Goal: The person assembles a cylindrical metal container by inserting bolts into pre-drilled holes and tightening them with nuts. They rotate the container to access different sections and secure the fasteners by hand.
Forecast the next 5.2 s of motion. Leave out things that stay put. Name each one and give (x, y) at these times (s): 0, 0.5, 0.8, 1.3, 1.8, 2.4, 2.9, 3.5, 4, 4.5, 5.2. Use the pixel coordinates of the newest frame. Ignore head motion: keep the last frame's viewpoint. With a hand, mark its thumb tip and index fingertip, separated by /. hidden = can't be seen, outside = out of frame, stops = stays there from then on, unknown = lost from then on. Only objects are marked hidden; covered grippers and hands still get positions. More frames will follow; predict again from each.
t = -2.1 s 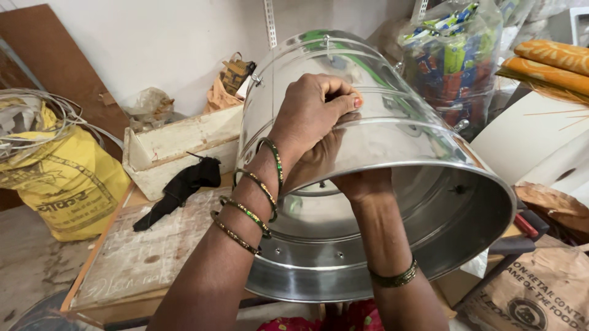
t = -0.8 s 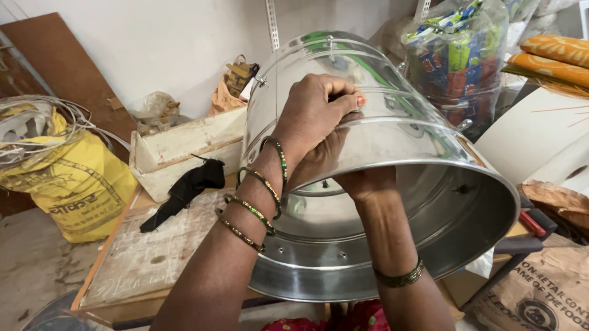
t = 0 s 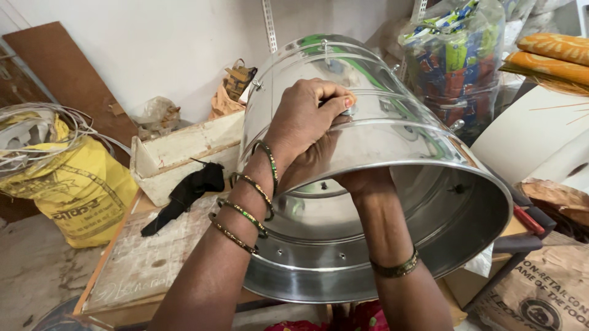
right hand: (323, 138)/(323, 128) (325, 144)/(332, 136) (325, 135)/(330, 124) (326, 130)/(324, 122) (320, 134)/(321, 124) (367, 127)/(346, 118) (364, 127)/(346, 118) (325, 142)/(326, 132) (322, 139)/(327, 128) (358, 125)/(344, 124) (362, 128)/(351, 123)

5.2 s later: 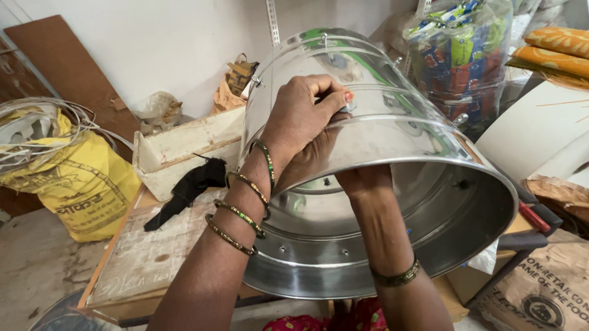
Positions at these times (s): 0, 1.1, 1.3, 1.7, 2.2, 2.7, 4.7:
steel cylindrical container: (370, 166) (369, 168) (367, 164) (371, 164) (358, 180) (355, 166) hidden
steel bolt: (348, 101) (349, 105) (351, 103) (355, 101) (422, 161) stops
left hand: (347, 97)/(344, 100) (349, 101)/(344, 100) (350, 101)/(347, 99) (354, 101)/(351, 100) (284, 197)/(280, 139) (255, 261)/(253, 256) unknown
right hand: (365, 127)/(353, 122) (358, 119)/(345, 113) (366, 123)/(352, 116) (356, 120)/(345, 115) (515, 210)/(501, 208) (460, 229)/(454, 230) (478, 226)/(478, 222)

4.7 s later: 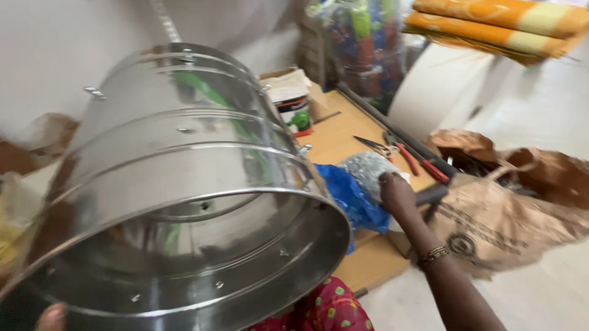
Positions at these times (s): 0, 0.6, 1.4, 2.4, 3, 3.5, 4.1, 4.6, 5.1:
steel cylindrical container: hidden (186, 196) (183, 210) stops
steel bolt: hidden hidden (300, 289) outside (26, 140) (46, 138) (42, 138) (23, 143) (36, 144)
small steel nut: hidden hidden hidden outside (28, 133) (67, 127) (62, 129) (23, 137) (50, 137)
right hand: (382, 185)/(383, 181) (373, 187)/(373, 180) (314, 291)/(306, 272) outside (34, 122)/(25, 95) (48, 108)/(83, 136) (43, 118)/(69, 136) (24, 146)/outside (36, 121)/(53, 136)

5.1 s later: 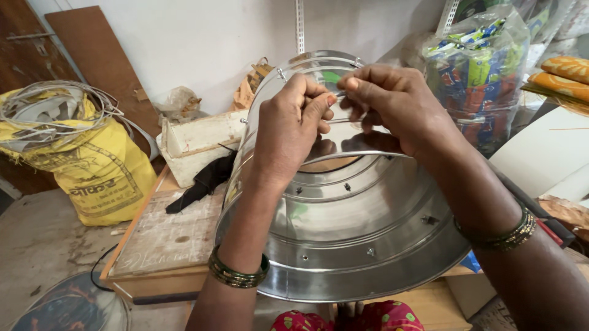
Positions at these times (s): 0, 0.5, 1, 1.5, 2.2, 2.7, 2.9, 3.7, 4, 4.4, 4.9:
steel bolt: (338, 95) (341, 94) (338, 96) (340, 94) (335, 98) (282, 116) (273, 115) (304, 119) (308, 112) (314, 112) (308, 110)
blue plastic bag: (471, 262) (471, 262) (471, 262) (471, 262) (471, 262) (471, 262) (466, 212) (463, 224) (474, 232) (475, 227) (459, 222)
left hand: (334, 95)/(327, 99) (334, 96)/(327, 102) (335, 98)/(328, 103) (333, 97)/(329, 102) (325, 99)/(325, 106) (276, 116)/(286, 127) (265, 119)/(279, 133) (295, 119)/(299, 124) (297, 115)/(299, 123) (305, 113)/(308, 121) (299, 111)/(300, 117)
right hand: (352, 80)/(342, 93) (364, 83)/(352, 75) (348, 83)/(341, 99) (355, 85)/(345, 85) (436, 63)/(426, 52) (522, 197)/(510, 197) (460, 227)/(455, 226) (420, 230)/(424, 231) (427, 225)/(430, 226) (441, 221)/(444, 222) (464, 231)/(460, 229)

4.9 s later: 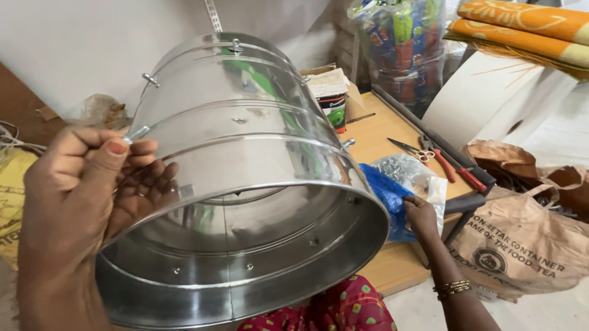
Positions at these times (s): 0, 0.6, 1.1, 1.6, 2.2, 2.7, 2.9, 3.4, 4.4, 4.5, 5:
steel bolt: (137, 134) (141, 137) (139, 132) (141, 131) (151, 120) (165, 122) (167, 127) (158, 132) (167, 128) (165, 129) (170, 123)
flat metal washer: hidden hidden hidden hidden hidden (365, 122) (271, 119) (322, 128) (287, 247) (286, 246) (256, 261)
blue plastic bag: (388, 202) (383, 194) (388, 201) (389, 200) (404, 238) stops
left hand: (117, 141)/(132, 144) (119, 139)/(134, 146) (118, 137)/(134, 142) (119, 135)/(133, 140) (130, 126)/(144, 136) (146, 131)/(159, 125) (149, 136)/(160, 127) (136, 140)/(153, 134) (149, 138)/(161, 130) (148, 137)/(161, 128) (153, 131)/(163, 120)
right hand: (405, 201)/(402, 199) (388, 203)/(387, 193) (394, 203)/(398, 187) (382, 199)/(390, 199) (421, 192)/(419, 193) (381, 127)/(375, 122) (284, 117)/(280, 111) (337, 135)/(330, 127) (283, 244)/(289, 244) (284, 241)/(288, 243) (258, 258)/(259, 260)

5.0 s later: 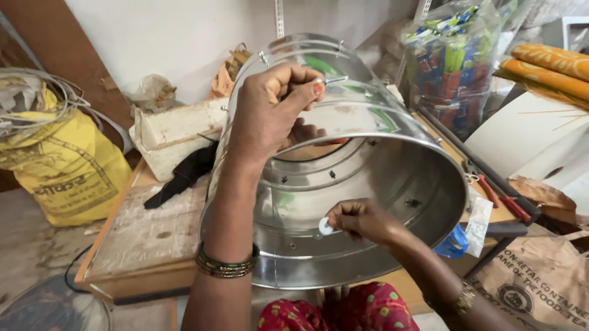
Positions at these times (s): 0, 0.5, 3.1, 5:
steel cylindrical container: (329, 164) (329, 164) (339, 158) (351, 158)
steel bolt: (332, 80) (331, 77) (366, 95) (381, 91)
flat metal washer: (326, 226) (372, 76) (361, 104) (378, 95)
left hand: (319, 83)/(324, 78) (321, 84)/(324, 76) (383, 70)/(349, 94) (381, 85)/(371, 80)
right hand: (329, 223)/(327, 226) (382, 72)/(383, 60) (360, 242)/(353, 241) (377, 120)/(367, 112)

